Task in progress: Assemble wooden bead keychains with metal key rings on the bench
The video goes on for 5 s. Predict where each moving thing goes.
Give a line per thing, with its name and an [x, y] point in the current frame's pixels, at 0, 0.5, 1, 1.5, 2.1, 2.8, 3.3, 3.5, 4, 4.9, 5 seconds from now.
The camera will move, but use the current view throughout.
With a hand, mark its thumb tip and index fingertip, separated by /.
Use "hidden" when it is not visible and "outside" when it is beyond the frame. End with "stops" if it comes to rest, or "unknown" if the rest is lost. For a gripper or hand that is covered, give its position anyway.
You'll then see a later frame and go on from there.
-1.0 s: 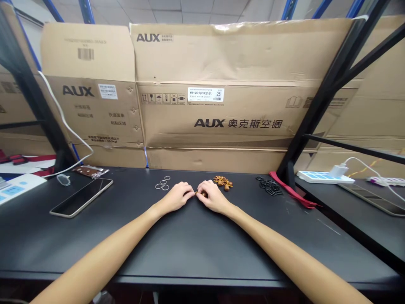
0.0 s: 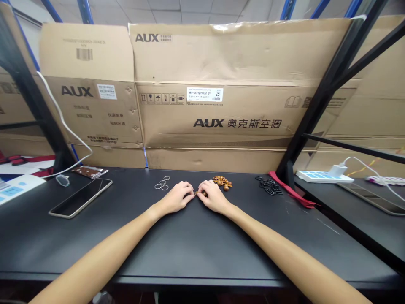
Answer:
wooden bead charm: [201, 193] [200, 193] [199, 194] [199, 193] [197, 193] [191, 171] stops
metal key ring: [165, 187] [165, 187] [165, 187] [165, 187] [165, 187] [165, 187] [165, 187] [165, 187] [164, 188] [185, 189] [186, 190]
left hand: [194, 195]/[193, 198] [194, 196]/[194, 198] [195, 197]/[193, 198] [194, 195]/[193, 199] [195, 198]/[189, 200] [194, 196]/[191, 187] [193, 196]/[191, 188] [194, 196]/[191, 188] [192, 195]/[188, 187] [185, 191]/[189, 190] [185, 191]/[188, 191]
right hand: [199, 194]/[199, 195] [198, 194]/[199, 195] [197, 195]/[198, 197] [198, 194]/[199, 196] [200, 189]/[205, 196] [197, 194]/[197, 187] [197, 194]/[197, 187] [197, 194]/[197, 187] [201, 189]/[205, 181] [203, 192]/[198, 187] [204, 192]/[198, 189]

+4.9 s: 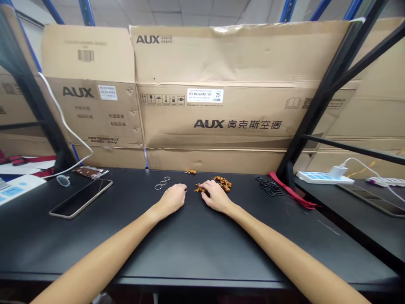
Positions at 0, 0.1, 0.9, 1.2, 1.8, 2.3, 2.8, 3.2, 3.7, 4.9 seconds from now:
metal key ring: [185, 189] [186, 190] [189, 191] [189, 192] [191, 192] stops
left hand: [185, 191]/[189, 190] [185, 191]/[189, 191] [189, 193]/[186, 195] [189, 194]/[185, 195] [189, 194]/[187, 195] [190, 193]/[186, 195] [190, 189]/[191, 193] [191, 190]/[192, 196] [191, 189]/[192, 195] [195, 196]/[189, 200]

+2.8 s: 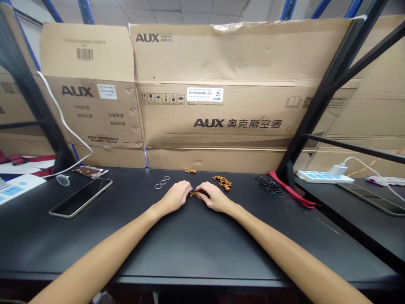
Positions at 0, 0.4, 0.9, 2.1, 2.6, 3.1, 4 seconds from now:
left hand: [190, 188]/[191, 193] [191, 190]/[192, 195] [191, 189]/[192, 195] [195, 195]/[189, 199] stops

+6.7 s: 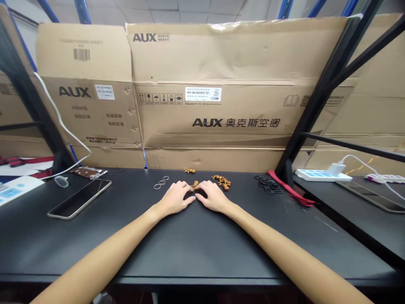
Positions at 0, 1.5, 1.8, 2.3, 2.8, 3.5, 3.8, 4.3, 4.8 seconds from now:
wooden bead charm: [196, 184] [197, 172] stops
wooden bead charm: hidden hidden hidden [214, 179] [196, 191] stops
metal key ring: [166, 177] [166, 177] [166, 177] [177, 183] [190, 190] stops
left hand: [194, 197]/[192, 193] [192, 195]/[191, 187] [191, 194]/[190, 187] [186, 189]/[182, 186] [188, 192]/[193, 189] [189, 191]/[189, 195] [191, 191]/[191, 195] stops

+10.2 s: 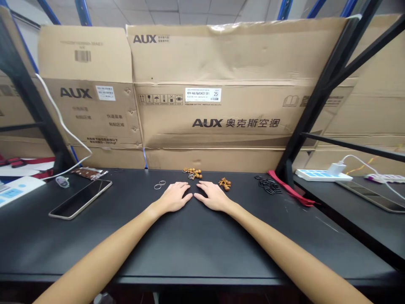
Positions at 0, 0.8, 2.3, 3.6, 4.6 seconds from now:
wooden bead charm: [224, 185] [224, 185] [200, 193] [198, 192] [196, 192]
metal key ring: [162, 182] [162, 182] [188, 189] stops
left hand: [192, 195]/[192, 189] [191, 195]/[191, 187] [185, 191]/[190, 190] [186, 191]/[191, 191] [190, 189]/[189, 195]
right hand: [196, 195]/[196, 188] [195, 195]/[196, 185] [205, 192]/[195, 190] [200, 192]/[196, 192] [198, 192]/[195, 191]

